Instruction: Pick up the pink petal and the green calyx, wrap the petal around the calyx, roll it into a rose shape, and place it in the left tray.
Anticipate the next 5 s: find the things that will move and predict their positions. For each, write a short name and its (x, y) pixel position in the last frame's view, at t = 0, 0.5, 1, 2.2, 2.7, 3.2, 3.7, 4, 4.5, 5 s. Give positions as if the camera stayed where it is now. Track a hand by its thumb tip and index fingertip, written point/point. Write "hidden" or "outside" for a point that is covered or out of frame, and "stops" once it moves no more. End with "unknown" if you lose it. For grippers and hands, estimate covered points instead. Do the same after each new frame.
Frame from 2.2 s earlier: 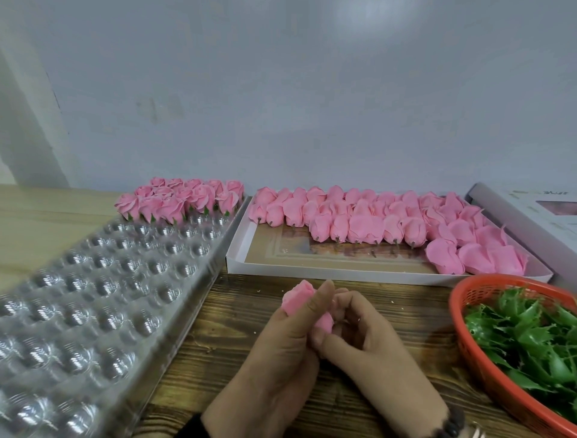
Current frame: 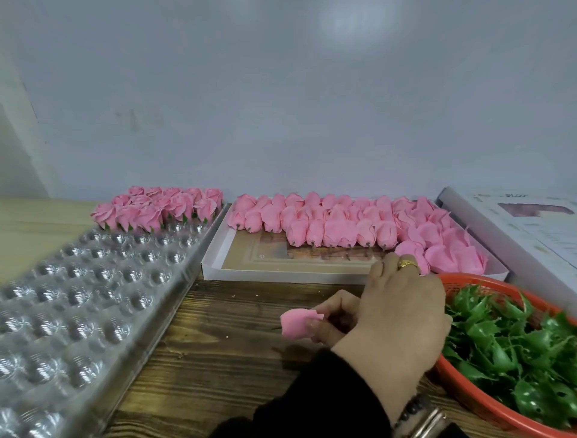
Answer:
pink foam rose bud: hidden hidden hidden (304, 308) (295, 319) (251, 301) (259, 308) (262, 309) (286, 317) (296, 332)
green plastic calyx: hidden hidden hidden (288, 308) (279, 320) (272, 320) (283, 327) (289, 325) hidden hidden

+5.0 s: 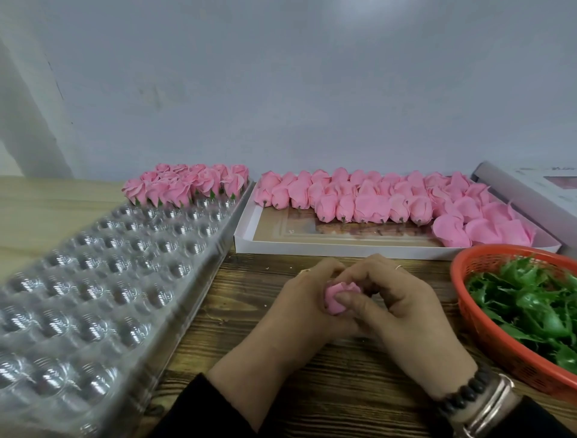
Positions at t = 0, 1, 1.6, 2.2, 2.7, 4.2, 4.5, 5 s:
pink foam rose bud: (341, 298) (339, 288) (350, 292) (356, 292) (347, 299) hidden (354, 303) (352, 298)
left hand: (367, 322)/(360, 286) (376, 299)/(358, 304) (360, 295)/(371, 304) (351, 274)/(369, 274) (361, 302)/(377, 297) (368, 284)/(376, 247) (371, 312)/(379, 328) (366, 294)/(393, 288)
right hand: (327, 296)/(330, 293) (371, 255)/(341, 243) (312, 289)/(304, 262) (326, 274)/(308, 250) (314, 293)/(297, 246) (320, 281)/(296, 282) (318, 309)/(300, 255) (330, 274)/(305, 271)

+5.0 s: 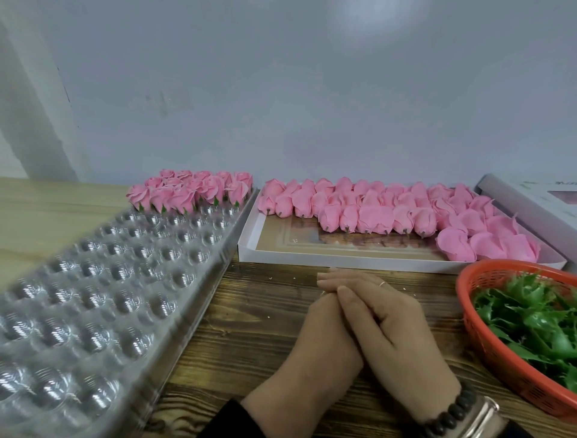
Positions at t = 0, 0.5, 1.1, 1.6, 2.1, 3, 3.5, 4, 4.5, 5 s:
pink foam rose bud: (358, 314) (356, 308) (359, 310) (361, 313) (366, 313) (376, 313) (290, 271) (312, 281) (321, 277) (376, 314)
green plastic calyx: hidden hidden hidden hidden hidden hidden (318, 287) (344, 295) hidden hidden
left hand: (372, 309)/(399, 304) (374, 317)/(381, 335) (373, 305)/(396, 290) (375, 310)/(391, 309) (377, 306)/(394, 300) (375, 305)/(394, 312) (338, 250)/(344, 250) (349, 262)/(362, 258) (357, 279)/(359, 290) (382, 313)/(404, 321)
right hand: (336, 289)/(311, 285) (322, 327)/(316, 261) (341, 290)/(314, 284) (327, 306)/(305, 276) (345, 294)/(313, 286) (344, 291)/(314, 280) (324, 309)/(337, 278) (327, 312)/(337, 290) (348, 284)/(346, 280) (349, 289)/(323, 289)

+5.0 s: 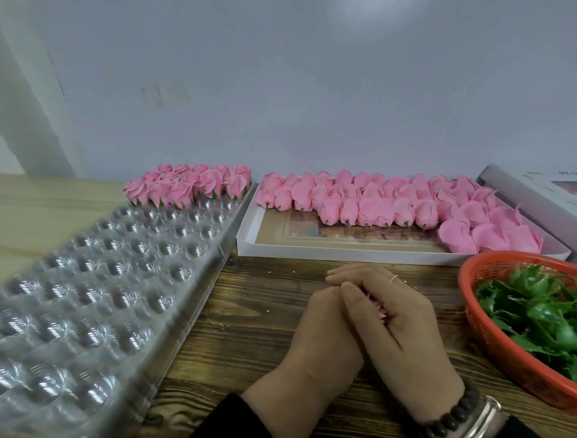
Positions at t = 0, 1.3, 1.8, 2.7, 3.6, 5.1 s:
pink foam rose bud: (376, 307) (350, 296) (362, 303) (340, 285) (340, 267) (224, 178)
left hand: (382, 306)/(405, 314) (373, 294)/(384, 313) (365, 293)/(390, 322) (376, 290)/(378, 298) (377, 276)/(380, 268) (232, 184)/(228, 174)
right hand: (348, 282)/(321, 281) (365, 279)/(344, 248) (343, 289)/(315, 265) (336, 311)/(333, 243) (333, 301)/(353, 274) (342, 310)/(342, 283)

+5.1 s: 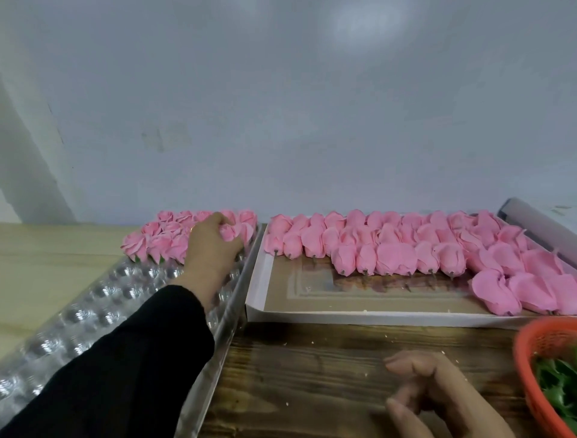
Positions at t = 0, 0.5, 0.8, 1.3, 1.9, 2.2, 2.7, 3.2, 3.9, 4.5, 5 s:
pink foam rose bud: (230, 234) (237, 234) (238, 243) (232, 247) stops
pink foam rose bud: (343, 259) (343, 259) (343, 259) (343, 259) (343, 259) (345, 260) (372, 333) (397, 367) (378, 408) (354, 388) (354, 392)
left hand: (239, 237)/(234, 226) (238, 239)/(234, 232) (240, 250)/(236, 243) (238, 241)/(223, 221) (342, 252)/(327, 248) (340, 253)/(331, 251) (387, 331)/(370, 331) (418, 385)/(402, 381) (435, 399)/(424, 366) (398, 369)/(399, 361) (396, 370)/(398, 370)

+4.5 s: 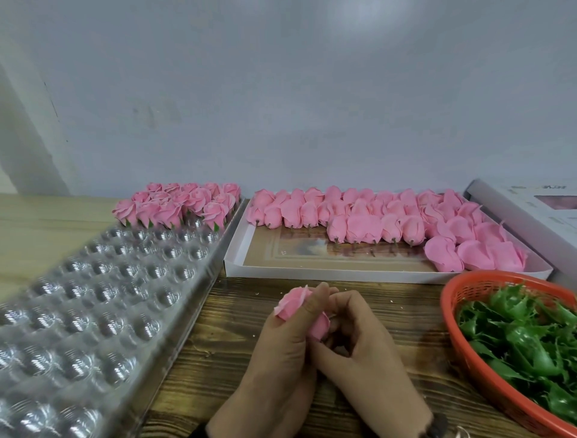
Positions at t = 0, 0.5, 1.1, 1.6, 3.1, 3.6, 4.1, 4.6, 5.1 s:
pink foam rose bud: (303, 312) (301, 313) (289, 299) (322, 326) (328, 324) hidden hidden hidden hidden
left hand: (333, 291)/(343, 295) (331, 291)/(337, 297) (331, 302)/(303, 266) (346, 339)/(318, 237) (337, 323)/(333, 313) unknown
right hand: (296, 343)/(310, 318) (293, 336)/(301, 330) (308, 325)/(311, 328) (309, 346)/(300, 313) (329, 324)/(326, 316) unknown

